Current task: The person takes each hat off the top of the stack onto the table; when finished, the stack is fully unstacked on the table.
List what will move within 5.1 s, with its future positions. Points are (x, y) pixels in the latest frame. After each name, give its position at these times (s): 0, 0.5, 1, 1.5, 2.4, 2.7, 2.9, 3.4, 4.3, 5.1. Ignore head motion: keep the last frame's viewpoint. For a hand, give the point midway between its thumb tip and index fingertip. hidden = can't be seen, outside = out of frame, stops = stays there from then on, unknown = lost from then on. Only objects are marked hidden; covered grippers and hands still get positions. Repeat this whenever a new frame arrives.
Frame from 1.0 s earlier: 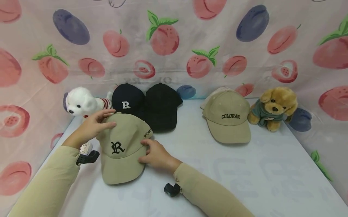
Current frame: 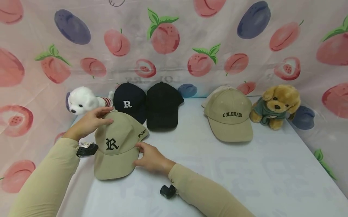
left hand: (115, 114) (113, 115) (113, 114) (120, 109) (159, 111) (173, 112) (180, 113) (193, 110) (206, 105) (213, 104)
right hand: (136, 153) (132, 155) (134, 152) (159, 141) (207, 135) (223, 135) (232, 133) (249, 133) (250, 128) (246, 125)

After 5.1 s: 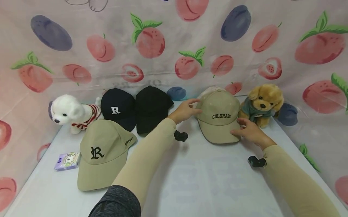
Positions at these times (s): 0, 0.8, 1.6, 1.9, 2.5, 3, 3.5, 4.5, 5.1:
khaki COLORADO cap: (219, 116) (220, 118) (221, 124) (220, 126) (218, 127) (205, 128) (193, 130) (165, 142) (156, 144)
left hand: (202, 105) (206, 107) (208, 111) (211, 111) (209, 111) (197, 108) (185, 109) (162, 118) (151, 119)
right hand: (235, 124) (234, 125) (236, 128) (235, 131) (235, 134) (223, 138) (212, 138) (187, 149) (178, 150)

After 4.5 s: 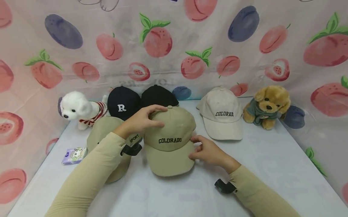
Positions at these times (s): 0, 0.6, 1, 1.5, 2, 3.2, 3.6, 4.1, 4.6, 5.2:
khaki COLORADO cap: (170, 140) (161, 141) (158, 143) (152, 144) (149, 144) stops
left hand: (167, 116) (156, 117) (152, 119) (147, 120) (145, 120) (143, 115) (153, 109) (175, 105) (195, 108) (205, 109)
right hand: (191, 148) (182, 149) (178, 150) (172, 152) (169, 154) (175, 150) (192, 141) (213, 133) (227, 131) (233, 129)

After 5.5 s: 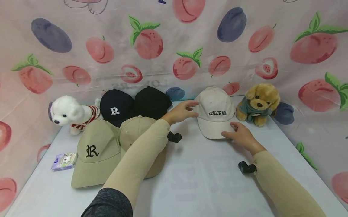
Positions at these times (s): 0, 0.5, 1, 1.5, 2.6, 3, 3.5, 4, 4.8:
white COLORADO cap: (215, 113) (216, 113) (216, 114) (216, 115) (216, 121) (211, 121) (202, 122) (196, 131) (192, 141)
left hand: (200, 108) (201, 106) (203, 105) (205, 104) (207, 107) (203, 104) (192, 105) (187, 110) (183, 120)
right hand: (227, 127) (228, 127) (228, 126) (229, 127) (227, 127) (225, 125) (218, 128) (214, 139) (210, 151)

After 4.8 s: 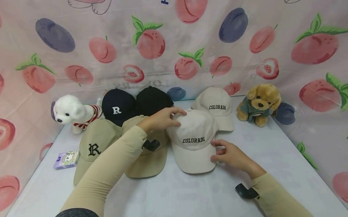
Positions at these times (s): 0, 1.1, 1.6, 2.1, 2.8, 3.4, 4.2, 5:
white COLORADO cap: (194, 140) (189, 145) stops
white COLORADO cap: (216, 108) (216, 108) (216, 108) (216, 108) (216, 108) (214, 108) (201, 105) (192, 104)
left hand: (185, 119) (180, 123) stops
right hand: (211, 150) (207, 155) (207, 153) (216, 137) (227, 122) (225, 119) (212, 116) (205, 112)

